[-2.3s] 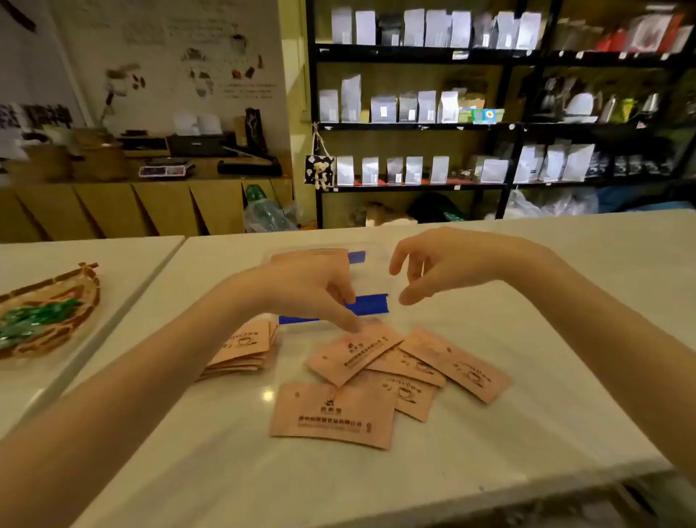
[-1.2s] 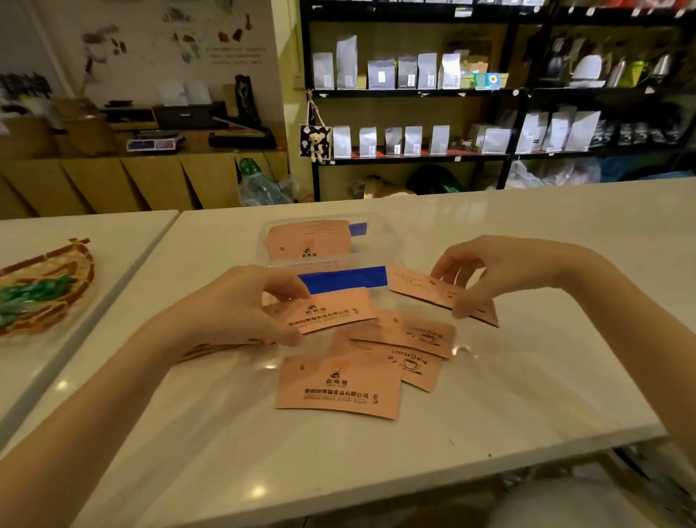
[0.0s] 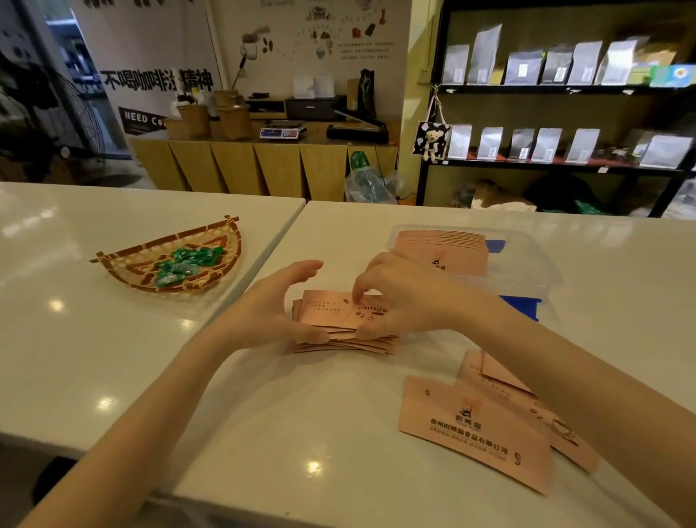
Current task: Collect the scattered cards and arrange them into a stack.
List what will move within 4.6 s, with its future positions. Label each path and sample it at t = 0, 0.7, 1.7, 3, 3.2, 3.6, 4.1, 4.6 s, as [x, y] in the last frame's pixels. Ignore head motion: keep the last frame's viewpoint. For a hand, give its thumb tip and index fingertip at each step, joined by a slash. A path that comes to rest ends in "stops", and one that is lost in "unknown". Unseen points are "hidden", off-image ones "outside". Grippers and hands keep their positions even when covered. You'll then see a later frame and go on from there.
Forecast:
brown paper card: [475, 431] [475, 427] [353, 311] hidden hidden hidden hidden hidden
brown paper card: [509, 377] [529, 369] [418, 278] [376, 324] [376, 324] [376, 324] [376, 324] hidden
brown paper card: [530, 413] [530, 413] [530, 413] [530, 413] [524, 404] [519, 401] [482, 340] [356, 299]
left hand: [332, 332]/[328, 259] [462, 447]/[476, 362] [350, 331]/[346, 254] [485, 376]/[494, 319] [515, 417]/[521, 347] [511, 415]/[518, 353] [485, 363]/[483, 293] [355, 321]/[347, 269]
right hand: [350, 330]/[348, 300] [540, 398]/[532, 353] [420, 294]/[422, 269] [471, 357]/[469, 315] [514, 406]/[510, 351] [546, 447]/[555, 395] [515, 375]/[499, 320] [379, 316]/[371, 285]

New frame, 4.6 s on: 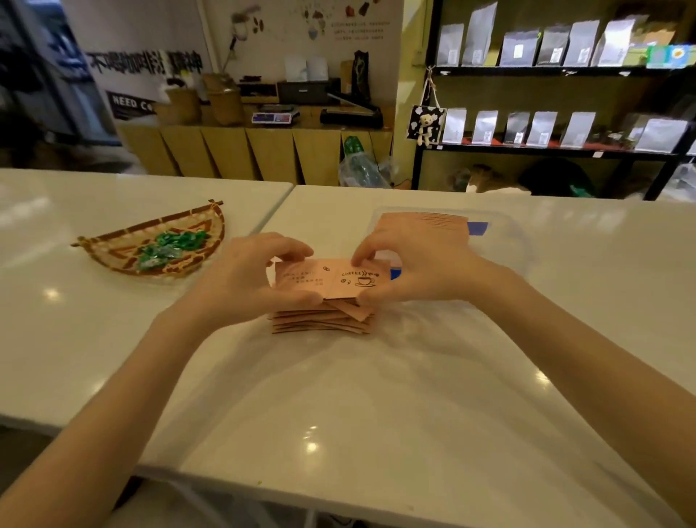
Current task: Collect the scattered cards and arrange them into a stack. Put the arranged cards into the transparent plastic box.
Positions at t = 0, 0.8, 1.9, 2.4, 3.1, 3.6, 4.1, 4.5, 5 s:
stack of brown paper cards: [323, 314] [323, 314] [321, 302] [317, 314] [410, 325] [461, 328] [462, 329] [463, 330] [472, 328]
left hand: [327, 299]/[323, 249] [302, 275]/[288, 247] [304, 314]/[281, 285] [298, 352]/[279, 291] [380, 349]/[378, 294] [437, 365]/[430, 297] [435, 360]/[422, 280] [424, 356]/[426, 300] [448, 363]/[448, 294]
right hand: [352, 294]/[347, 264] [372, 257]/[376, 247] [352, 306]/[365, 303] [347, 346]/[357, 281] [445, 368]/[436, 301] [470, 380]/[477, 298] [471, 368]/[487, 287] [472, 367]/[480, 304] [460, 365]/[469, 299]

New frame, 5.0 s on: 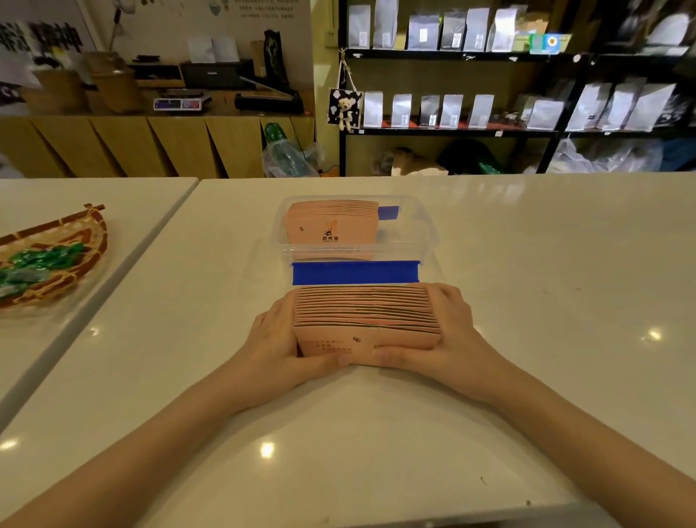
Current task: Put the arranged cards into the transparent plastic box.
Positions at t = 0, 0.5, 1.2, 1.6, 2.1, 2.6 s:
stack of brown paper cards: [365, 323] [365, 324] [345, 213] [334, 219] [330, 237] [331, 234]
left hand: [358, 358]/[354, 286] [329, 350]/[339, 299] [311, 222]/[313, 177] [307, 229]/[306, 200] [304, 249]/[307, 226] [312, 240]/[317, 208]
right hand: [369, 358]/[374, 288] [407, 357]/[397, 301] [379, 227]/[379, 188] [362, 225]/[362, 201] [358, 246]/[357, 225] [351, 237]/[347, 214]

